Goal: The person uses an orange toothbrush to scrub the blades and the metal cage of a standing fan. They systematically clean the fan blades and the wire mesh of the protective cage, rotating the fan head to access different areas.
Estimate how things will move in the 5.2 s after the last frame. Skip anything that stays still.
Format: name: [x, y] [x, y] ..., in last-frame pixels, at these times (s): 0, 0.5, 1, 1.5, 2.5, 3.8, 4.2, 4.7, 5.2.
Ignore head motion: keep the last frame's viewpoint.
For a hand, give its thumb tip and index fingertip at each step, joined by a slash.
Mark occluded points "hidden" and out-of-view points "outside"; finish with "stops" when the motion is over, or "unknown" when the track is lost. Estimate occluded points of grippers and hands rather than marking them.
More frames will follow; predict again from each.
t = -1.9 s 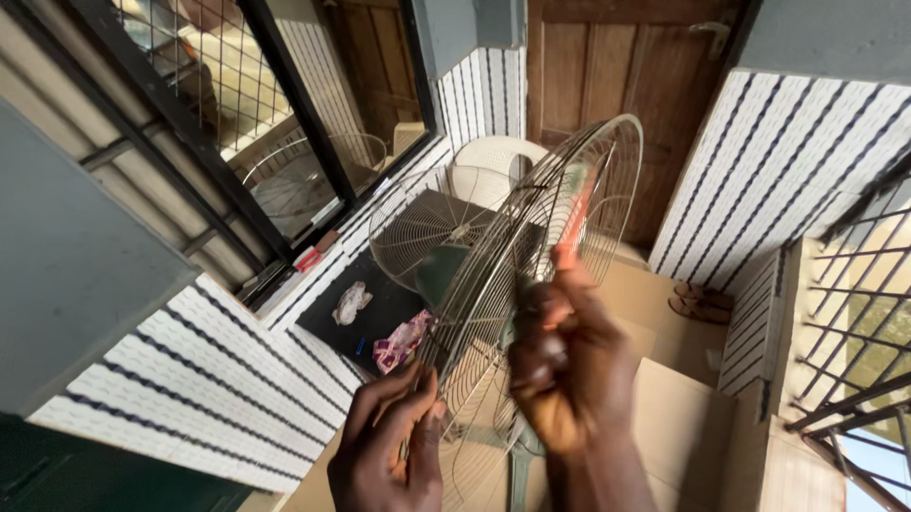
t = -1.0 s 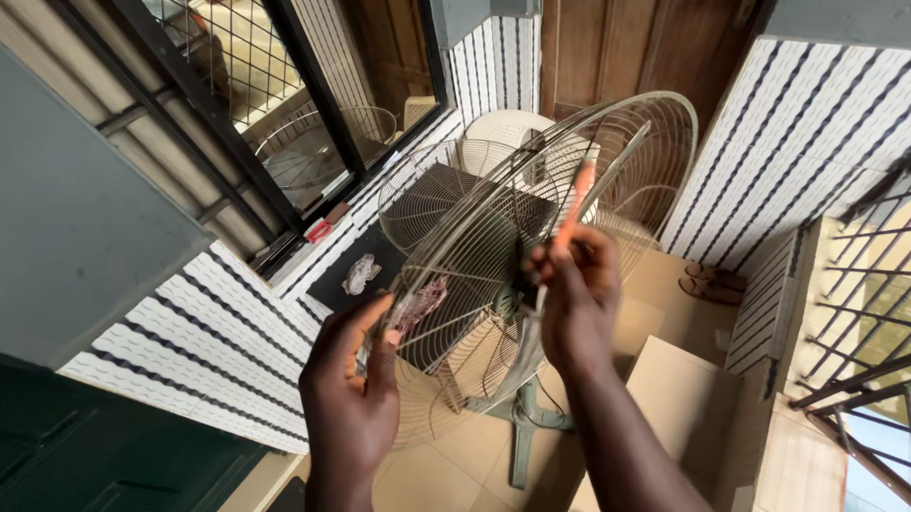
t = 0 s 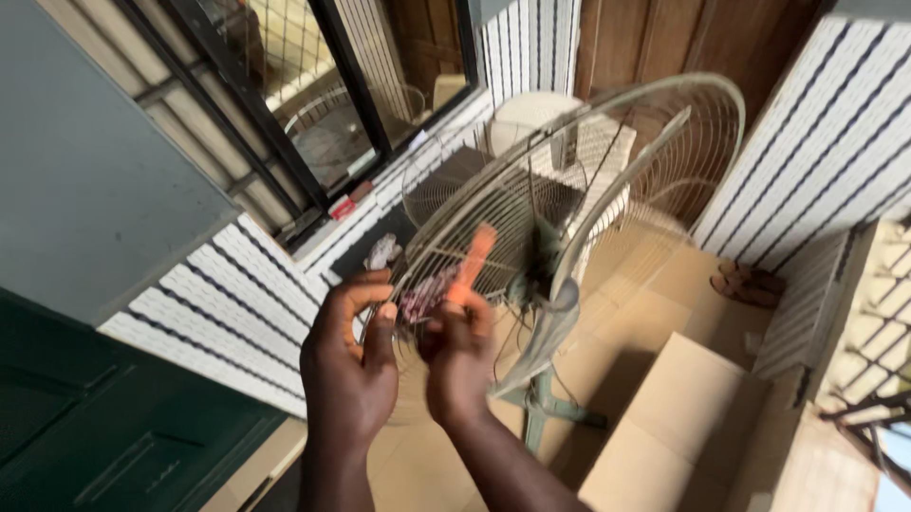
orange toothbrush: [471, 266] [470, 273] [512, 255] [490, 222] [475, 239] [504, 290] [511, 304] [518, 287] [516, 286]
standing fan with wire cage: [552, 253] [545, 252] [530, 257] [536, 259] [530, 275] [522, 273] [527, 262] [522, 266] [519, 262]
left hand: [387, 317]/[386, 292] [387, 320]/[386, 292] [392, 314]/[386, 291] [388, 326]/[387, 300] [387, 325]/[386, 301] [387, 329]/[385, 304] [387, 326]/[386, 306] [385, 332]/[381, 310] [372, 339]/[373, 316]
right hand: [451, 310]/[454, 301] [457, 304]/[458, 295] [493, 293]/[493, 284] [469, 267]/[471, 263] [456, 286]/[454, 284] [485, 307]/[467, 307] [500, 310]/[479, 318] [503, 301]/[485, 306] [505, 290]/[489, 300]

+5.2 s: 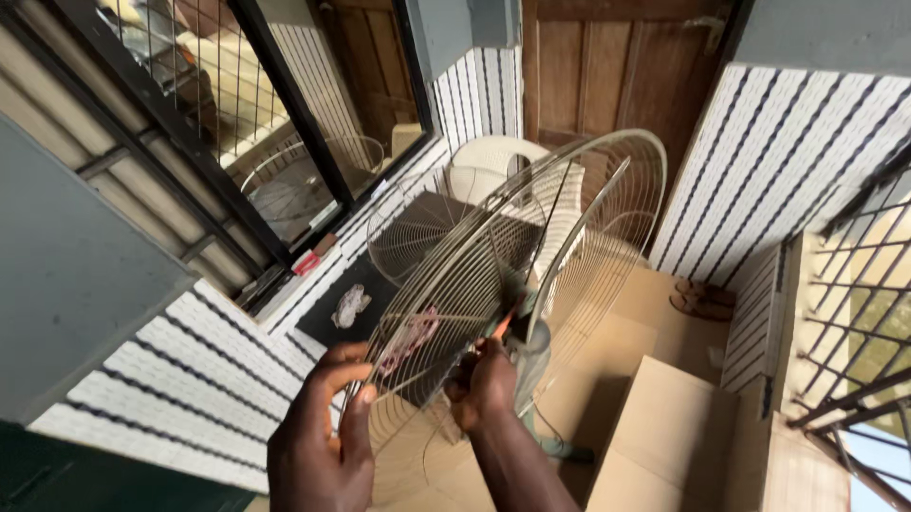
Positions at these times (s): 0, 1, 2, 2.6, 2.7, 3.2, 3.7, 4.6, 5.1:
orange toothbrush: [503, 326] [607, 249] [705, 196] [618, 228] [564, 247] [494, 252] [546, 223] [516, 207] [521, 206]
standing fan with wire cage: [505, 303] [508, 321] [495, 338] [502, 326] [503, 323] [506, 314] [509, 305] [510, 300] [511, 296]
left hand: [365, 395]/[364, 371] [392, 338]/[371, 302] [436, 273]/[442, 244] [444, 284]/[448, 239] [446, 286]/[450, 236] [438, 280]/[447, 231] [439, 280]/[449, 227] [468, 275]/[447, 237] [480, 279]/[449, 232]
right hand: [492, 331]/[477, 342] [645, 270]/[647, 254] [740, 189]/[733, 182] [648, 271]/[644, 254] [588, 294]/[581, 281] [509, 286]/[494, 285] [531, 278]/[517, 282] [508, 224]/[490, 225] [505, 238]/[486, 246]

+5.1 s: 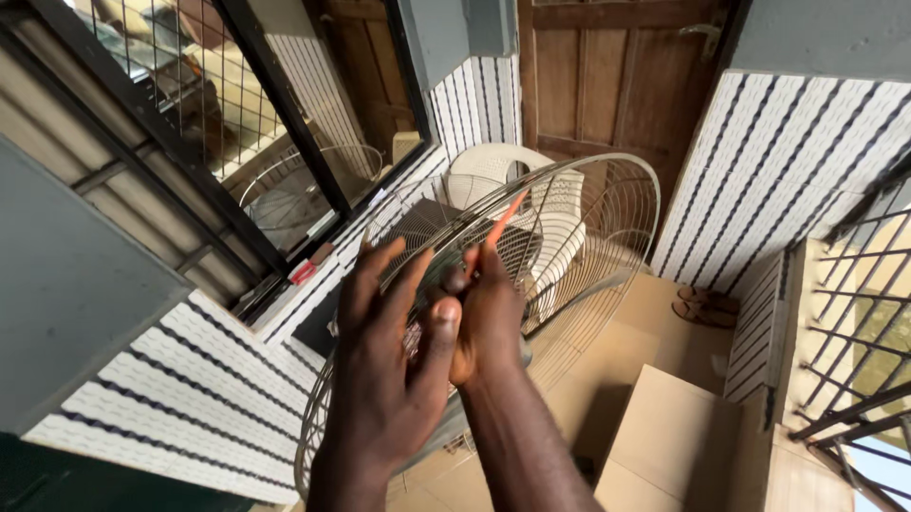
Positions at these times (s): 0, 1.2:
orange toothbrush: [501, 225] [479, 333]
right hand: [486, 257]/[466, 266] [461, 336]/[429, 335]

